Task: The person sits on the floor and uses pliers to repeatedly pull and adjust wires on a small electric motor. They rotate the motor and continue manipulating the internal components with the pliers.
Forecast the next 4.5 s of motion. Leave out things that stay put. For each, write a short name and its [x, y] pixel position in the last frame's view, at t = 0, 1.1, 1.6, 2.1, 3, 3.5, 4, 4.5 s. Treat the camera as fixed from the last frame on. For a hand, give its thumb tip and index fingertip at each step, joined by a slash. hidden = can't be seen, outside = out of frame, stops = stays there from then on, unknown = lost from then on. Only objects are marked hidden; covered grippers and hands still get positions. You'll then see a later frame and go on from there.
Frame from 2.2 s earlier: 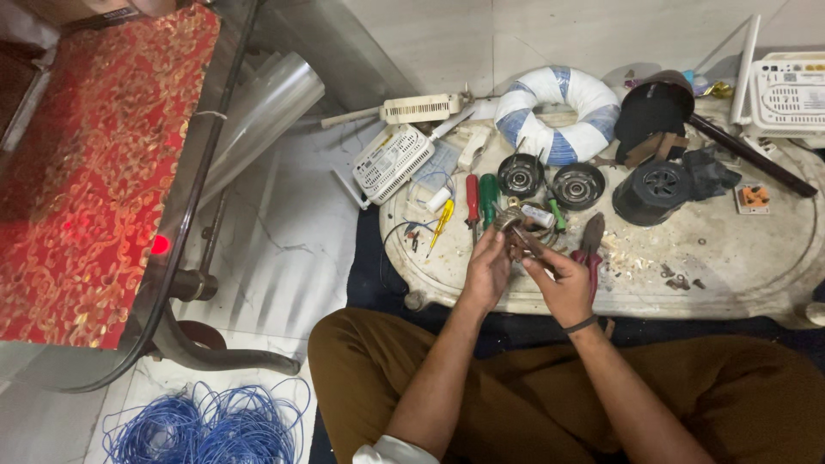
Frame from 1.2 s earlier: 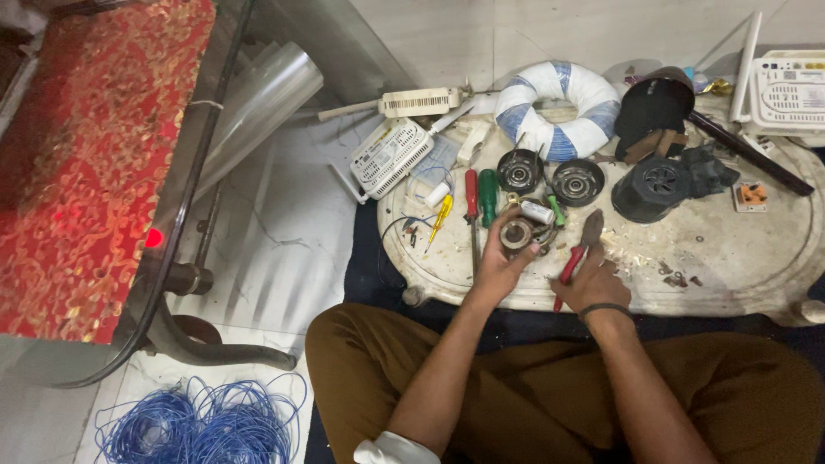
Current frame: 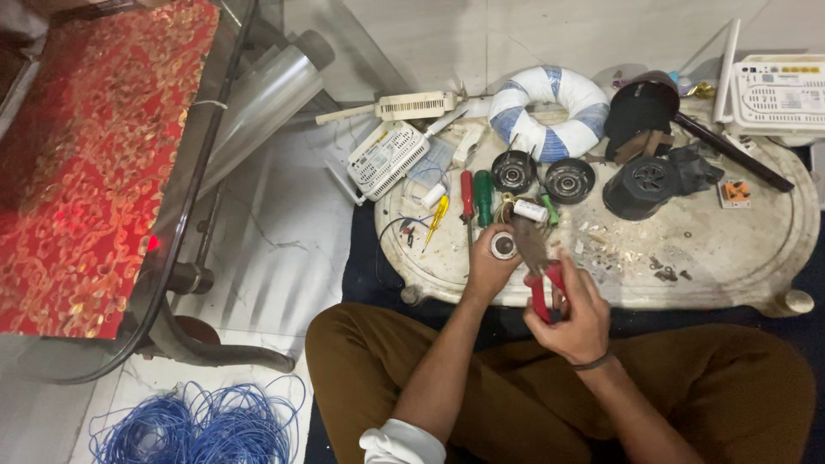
red-handled pliers: [539, 268] [594, 353] [575, 331] [523, 272] [544, 310] [581, 362] [575, 360] [528, 313]
right hand: [535, 305]/[566, 251] [546, 331]/[592, 304] [539, 308]/[562, 317] [517, 305]/[542, 273] [520, 301]/[544, 295] [529, 309]/[558, 309] [523, 322]/[569, 315] [505, 314]/[538, 299]

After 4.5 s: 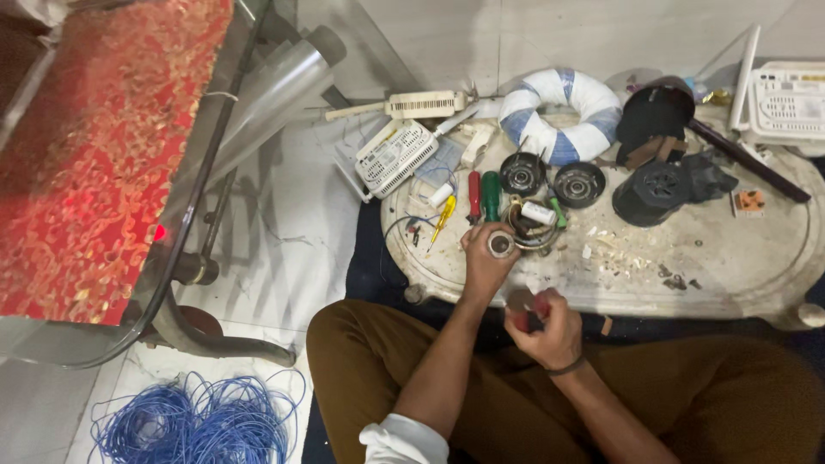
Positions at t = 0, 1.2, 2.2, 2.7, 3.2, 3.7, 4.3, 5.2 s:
metal motor rotor with shaft: [500, 244] [501, 241] [496, 242] [501, 242] [502, 241] [501, 230] [521, 239] [517, 249]
red-handled pliers: [530, 311] [544, 309] [513, 267] [518, 264] [566, 335] [577, 277] [577, 254] [580, 271]
left hand: [518, 251]/[509, 234] [519, 248]/[511, 230] [523, 257]/[508, 232] [527, 254]/[511, 231] [520, 249]/[512, 228] [525, 239]/[509, 214] [527, 235]/[536, 216] [512, 238]/[538, 240]
right hand: [507, 311]/[540, 296] [517, 296]/[550, 299] [507, 307]/[533, 288] [514, 302]/[540, 286] [524, 303]/[551, 304] [534, 285]/[561, 277] [538, 275]/[558, 267] [531, 288]/[559, 274]

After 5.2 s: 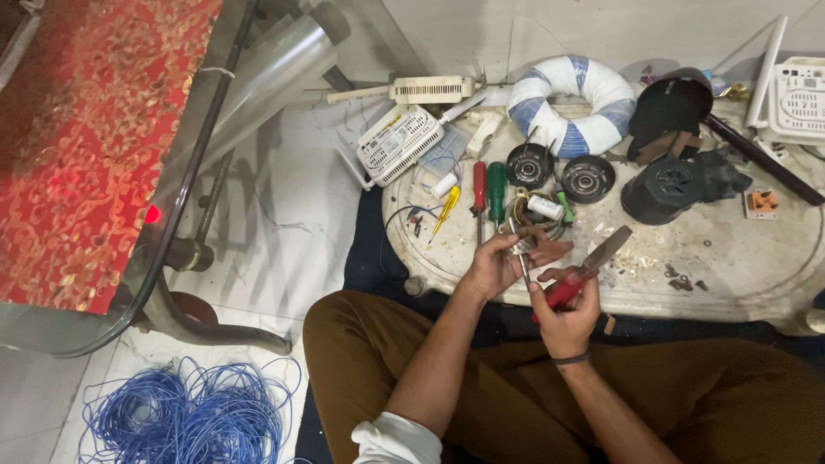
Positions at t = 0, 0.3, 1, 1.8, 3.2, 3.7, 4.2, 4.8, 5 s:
metal motor rotor with shaft: [520, 246] [517, 248] [516, 250] [542, 252] [503, 235] stops
red-handled pliers: [583, 271] [565, 273] [559, 271] [570, 286] [560, 326] [538, 312] [522, 259] [523, 257] [544, 304]
left hand: [514, 235]/[541, 237] [506, 234]/[535, 242] [505, 237]/[532, 243] [535, 249]/[562, 250] [523, 241]/[511, 221] stops
right hand: [532, 286]/[561, 273] [519, 291]/[545, 265] [517, 294]/[538, 272] [523, 298]/[546, 289] [523, 301]/[563, 289] [511, 296]/[545, 293] [510, 295]/[537, 288] [512, 298]/[540, 283] [513, 294]/[550, 283]

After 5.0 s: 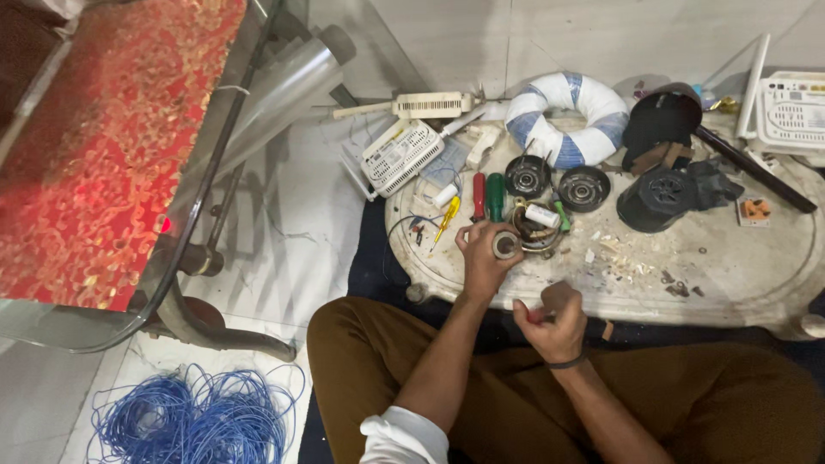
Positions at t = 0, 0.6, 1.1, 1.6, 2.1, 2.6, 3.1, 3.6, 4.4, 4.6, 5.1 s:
red-handled pliers: [547, 309] [531, 305] [519, 268] [543, 314] [571, 363] [583, 344] [526, 261] [533, 257] [543, 250] [558, 291] [542, 290]
left hand: [524, 255]/[513, 233] [522, 252]/[513, 232] [515, 252]/[509, 228] [526, 256]/[516, 233] [524, 254]/[514, 232] [525, 250]/[516, 234] [524, 252]/[515, 221] [517, 244]/[507, 223] [522, 240]/[510, 221] [523, 245]/[512, 223] [522, 238]/[510, 218]
right hand: [516, 300]/[552, 289] [509, 306]/[542, 297] [510, 313]/[537, 297] [520, 301]/[547, 294] [529, 317]/[560, 318] [536, 310]/[578, 305] [515, 295]/[543, 281] [526, 293]/[554, 276] [525, 274]/[555, 252] [522, 287]/[561, 272] [523, 294]/[555, 281]

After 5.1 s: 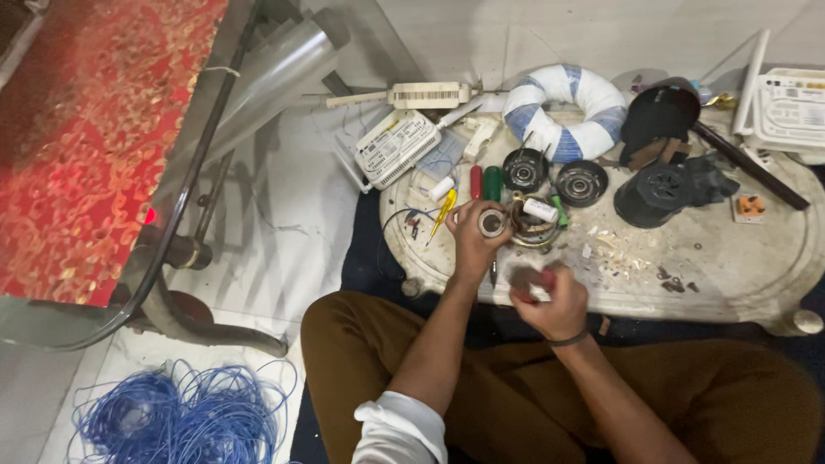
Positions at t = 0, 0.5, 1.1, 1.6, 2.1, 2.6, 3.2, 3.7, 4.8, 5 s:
metal motor rotor with shaft: [491, 223] [495, 223] [501, 221] [515, 231] [522, 218] [522, 220] [522, 224] [526, 227] [515, 218] [516, 220]
red-handled pliers: [532, 281] [529, 245] [560, 226] [558, 225] [556, 228] [559, 227] [557, 231] [557, 245] [592, 232] [584, 230]
left hand: [512, 230]/[500, 209] [512, 232]/[500, 207] [517, 230]/[506, 213] [508, 207]/[522, 212] [510, 208]/[549, 218] [506, 211]/[539, 208] [502, 209]/[533, 210] [511, 206]/[545, 214] [496, 206]/[527, 202] [500, 205]/[529, 204]
right hand: [513, 285]/[545, 272] [516, 271]/[541, 253] [527, 253]/[546, 250] [526, 252]/[544, 240] [526, 257]/[539, 249] [528, 257]/[541, 247] [525, 259]/[542, 242] [523, 261]/[543, 250] [548, 253]/[559, 244] [539, 254]/[550, 248]

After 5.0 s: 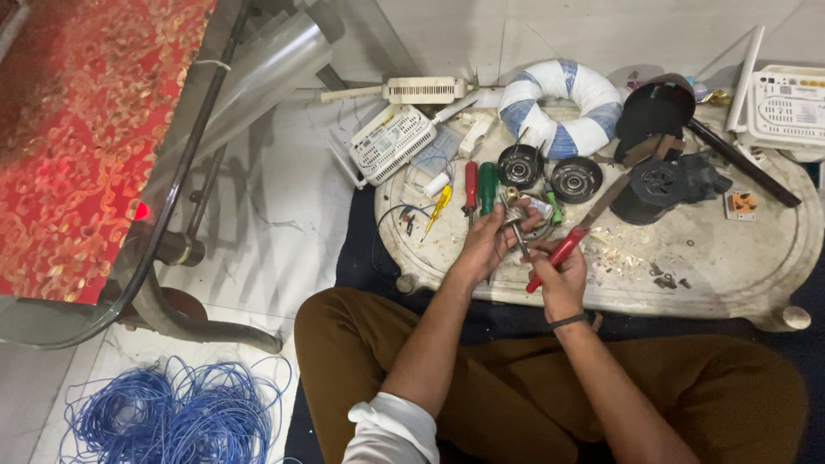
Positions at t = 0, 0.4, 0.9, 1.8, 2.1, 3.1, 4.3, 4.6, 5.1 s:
metal motor rotor with shaft: [513, 218] [513, 221] [513, 220] [513, 225] [506, 218] [492, 217] [498, 219] [483, 213] [494, 215]
red-handled pliers: [581, 228] [578, 225] [570, 222] [566, 230] [561, 220] [560, 288] [578, 318] [512, 238] [523, 289]
left hand: [497, 204]/[526, 202] [501, 208]/[524, 201] [512, 215]/[522, 197] [510, 219]/[527, 208] [513, 224]/[516, 202] [505, 227]/[493, 197] [513, 229]/[503, 200] [500, 226]/[486, 198] [510, 225]/[495, 195]
right hand: [535, 253]/[547, 246] [536, 254]/[542, 241] [532, 253]/[541, 246] [526, 255]/[547, 232] [526, 253]/[541, 242] [522, 264]/[553, 256] [533, 272]/[565, 273] [511, 278]/[536, 262] [495, 287]/[538, 263]

